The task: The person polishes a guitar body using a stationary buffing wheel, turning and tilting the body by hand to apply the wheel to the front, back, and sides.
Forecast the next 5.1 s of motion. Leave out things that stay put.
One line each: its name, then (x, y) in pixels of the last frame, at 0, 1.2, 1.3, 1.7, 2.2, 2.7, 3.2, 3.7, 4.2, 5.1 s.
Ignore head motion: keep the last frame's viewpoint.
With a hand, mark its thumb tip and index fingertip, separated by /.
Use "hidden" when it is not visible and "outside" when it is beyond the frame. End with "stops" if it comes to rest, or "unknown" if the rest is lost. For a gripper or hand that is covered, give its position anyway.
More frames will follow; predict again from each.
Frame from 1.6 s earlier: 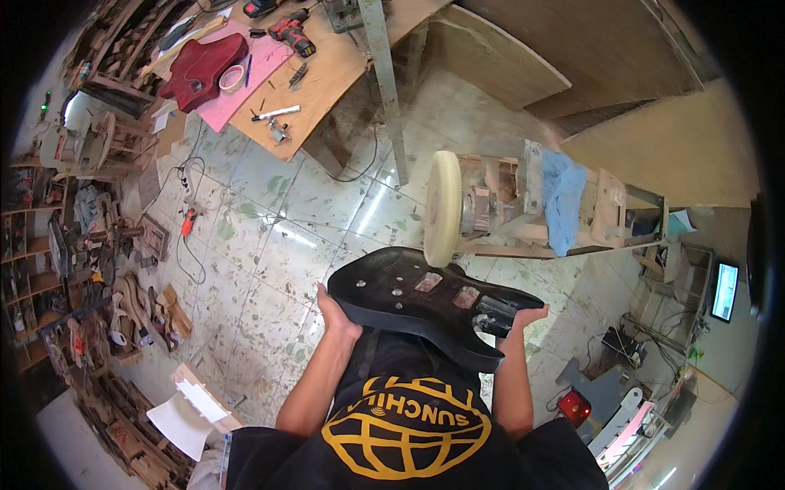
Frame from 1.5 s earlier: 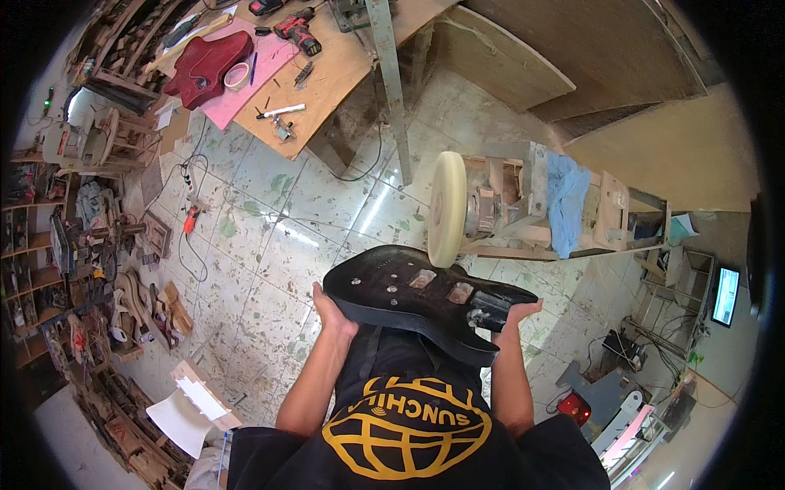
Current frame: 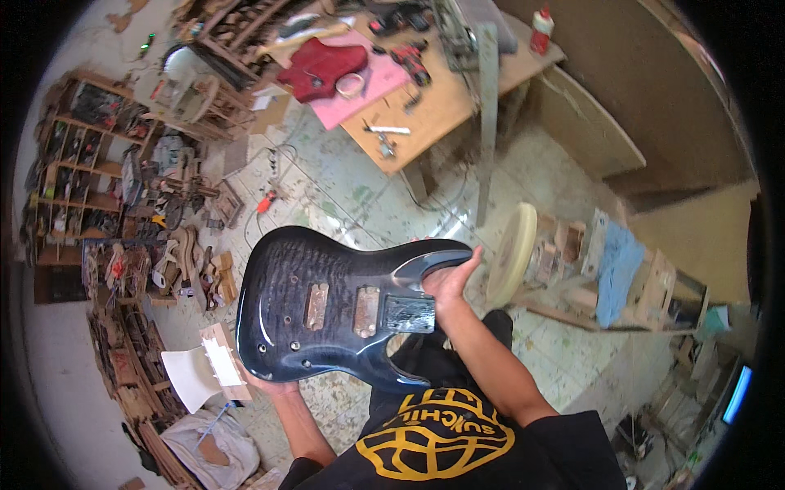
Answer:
black guitar body: (334, 306) (350, 262) (369, 258) (471, 307) (478, 321) (484, 338) (437, 307) (350, 372) (421, 402) (432, 379)
right hand: (482, 243)/(426, 234) (652, 373)/(630, 246) (679, 383)/(683, 266) (697, 429)/(742, 335) (676, 420)/(727, 322) (644, 458)/(699, 380) (615, 406)/(563, 244) (482, 277)/(433, 284) (498, 321)/(456, 327) (500, 302)/(466, 306)

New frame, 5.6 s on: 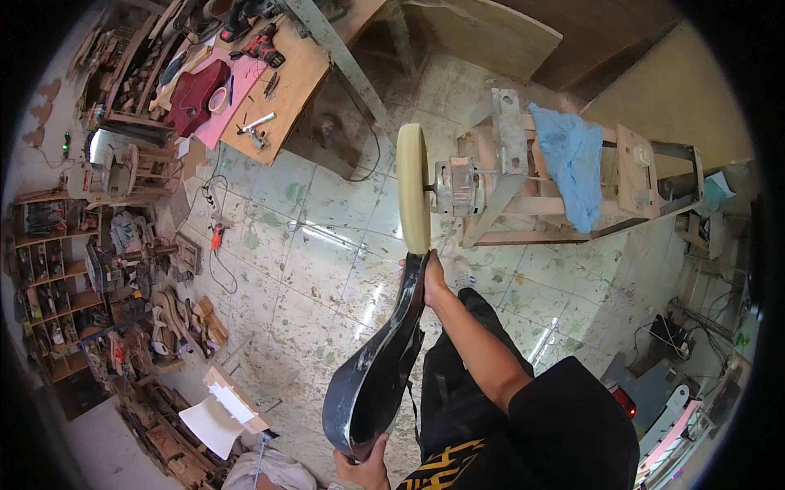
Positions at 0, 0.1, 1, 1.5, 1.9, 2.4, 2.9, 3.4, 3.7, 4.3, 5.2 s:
black guitar body: (384, 367) (382, 363) (379, 339) (384, 323) (384, 316) (385, 316) (383, 327) (383, 319) (383, 334) (383, 370) (400, 373)
left hand: (382, 437)/(353, 441) (385, 433)/(355, 437) (380, 400)/(350, 406) (381, 377)/(347, 389) (382, 366)/(349, 375) (385, 368)/(351, 376) (382, 384)/(348, 392) (382, 372)/(349, 382) (383, 394)/(349, 403) (387, 439)/(358, 449) (401, 448)/(367, 447)
right hand: (435, 248)/(405, 258) (434, 248)/(405, 257) (432, 246)/(409, 253) (440, 242)/(417, 250) (441, 243)/(419, 252) (440, 242)/(419, 252) (439, 243)/(415, 252) (438, 242)/(416, 249) (440, 243)/(415, 251) (428, 251)/(407, 258) (443, 247)/(424, 256)

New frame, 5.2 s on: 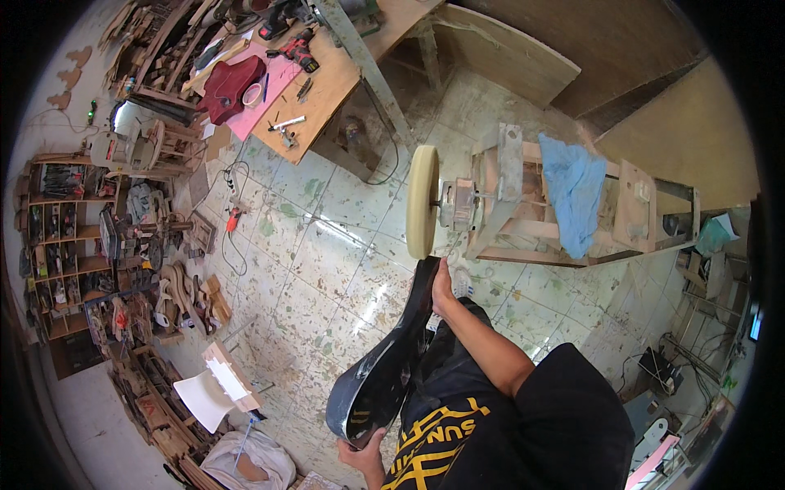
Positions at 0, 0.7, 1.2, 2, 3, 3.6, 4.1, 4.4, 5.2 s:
black guitar body: (390, 365) (383, 358) (376, 340) (376, 313) (411, 294) (420, 301) (430, 307) (428, 302) (436, 305)
left hand: (382, 432)/(352, 428) (376, 420)/(349, 426) (368, 396)/(340, 401) (336, 348)/(314, 344) (364, 302)/(359, 290) (377, 305)/(370, 288) (381, 297)/(380, 290) (382, 294)/(379, 292) (391, 296)/(386, 292)
right hand: (443, 257)/(425, 263) (438, 255)/(417, 263) (435, 256)/(415, 262) (465, 256)/(453, 272) (521, 270)/(506, 275) (533, 281)/(514, 280) (519, 286)/(510, 287) (513, 277)/(506, 281) (524, 283)/(514, 288)

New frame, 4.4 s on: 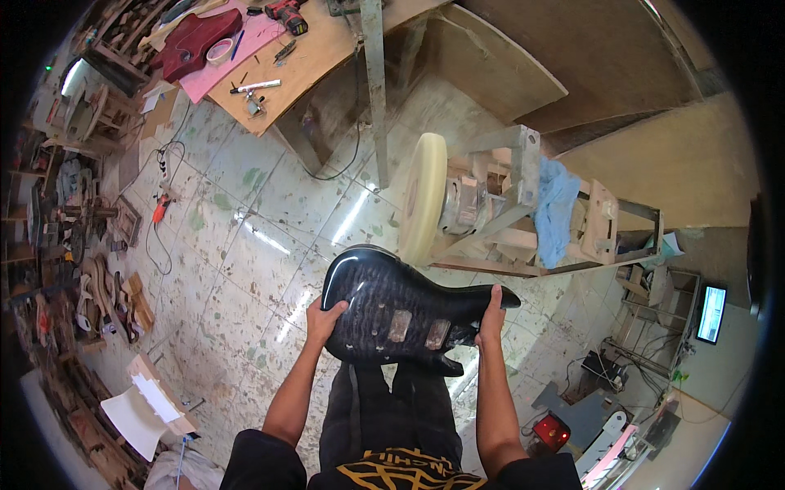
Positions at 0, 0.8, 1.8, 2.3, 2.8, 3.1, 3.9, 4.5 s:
black guitar body: (402, 312) (411, 316) (414, 326) (415, 330) (420, 333) (421, 334) (490, 349) (378, 267)
left hand: (347, 303)/(340, 300) (357, 305)/(349, 300) (366, 306)/(357, 302) (371, 308)/(360, 303) (379, 308)/(365, 301) (385, 306)/(371, 300) (442, 440)/(454, 306) (222, 379)/(201, 309)
right hand: (498, 286)/(485, 290) (509, 292)/(494, 298) (514, 320)/(493, 321) (516, 332)/(496, 332) (519, 340)/(500, 340) (520, 343)/(501, 343) (548, 376)/(532, 347) (482, 319)/(436, 297)

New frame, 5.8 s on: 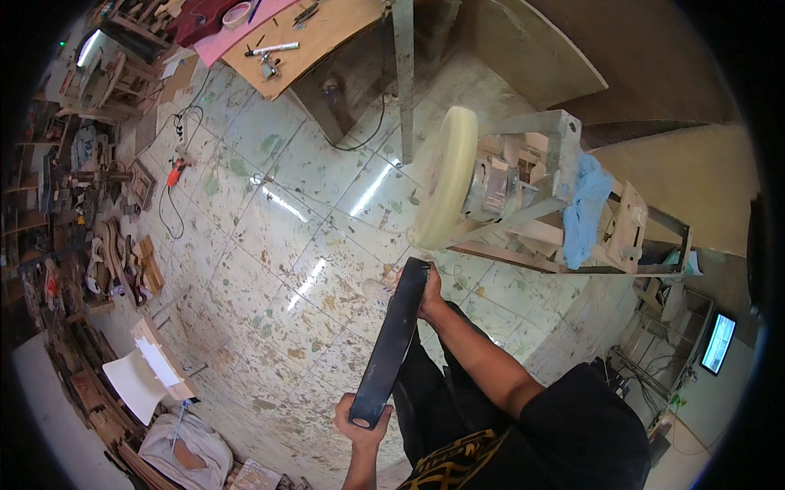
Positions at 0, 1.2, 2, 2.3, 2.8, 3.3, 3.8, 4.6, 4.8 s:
black guitar body: (392, 341) (387, 317) (389, 309) (392, 306) (397, 304) (398, 306) (393, 309) (403, 309) (405, 313)
left hand: (390, 405)/(352, 398) (393, 366)/(358, 356) (395, 341)/(366, 331) (397, 329)/(374, 325) (406, 312)/(382, 313) (408, 299)/(382, 302) (406, 295)/(377, 299) (418, 290)/(391, 292) (433, 288)/(405, 287)
right hand: (427, 258)/(403, 269) (417, 265)/(402, 264) (419, 268)/(403, 263) (423, 271)/(402, 264) (421, 278)/(401, 271) (421, 284)/(398, 274) (414, 292)/(390, 288) (425, 299)/(399, 294) (431, 302)/(407, 293)

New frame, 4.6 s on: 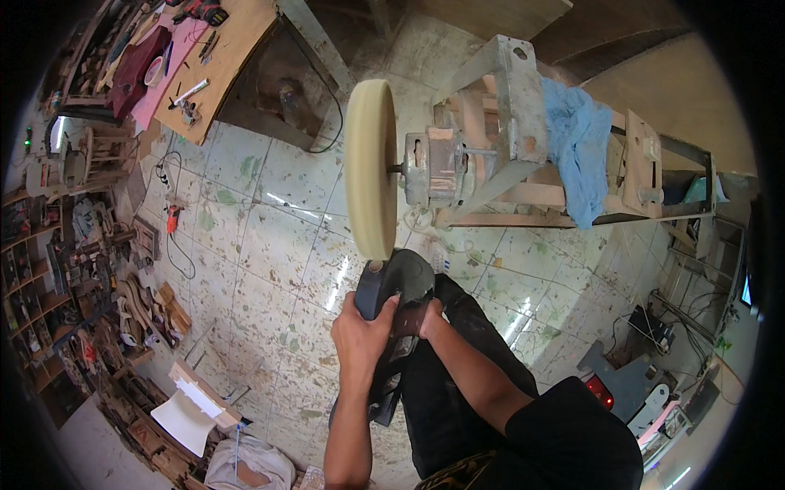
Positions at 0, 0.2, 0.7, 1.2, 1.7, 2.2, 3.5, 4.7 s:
black guitar body: (397, 312) (402, 316) (405, 424) outside (350, 414) (333, 353) (365, 299) (426, 305)
left hand: (394, 299)/(368, 304) (411, 293)/(382, 295) (428, 436)/(393, 405) outside (281, 435)/(250, 381) (277, 356)/(258, 340) (334, 296)/(305, 266) (398, 300)/(366, 274)
right hand: (428, 291)/(400, 291) (437, 293)/(409, 288) (511, 270)/(509, 263) (485, 465)/(498, 430) (495, 423)/(490, 325) (407, 346)/(413, 317) (445, 308)/(453, 297) (510, 307)/(513, 296)

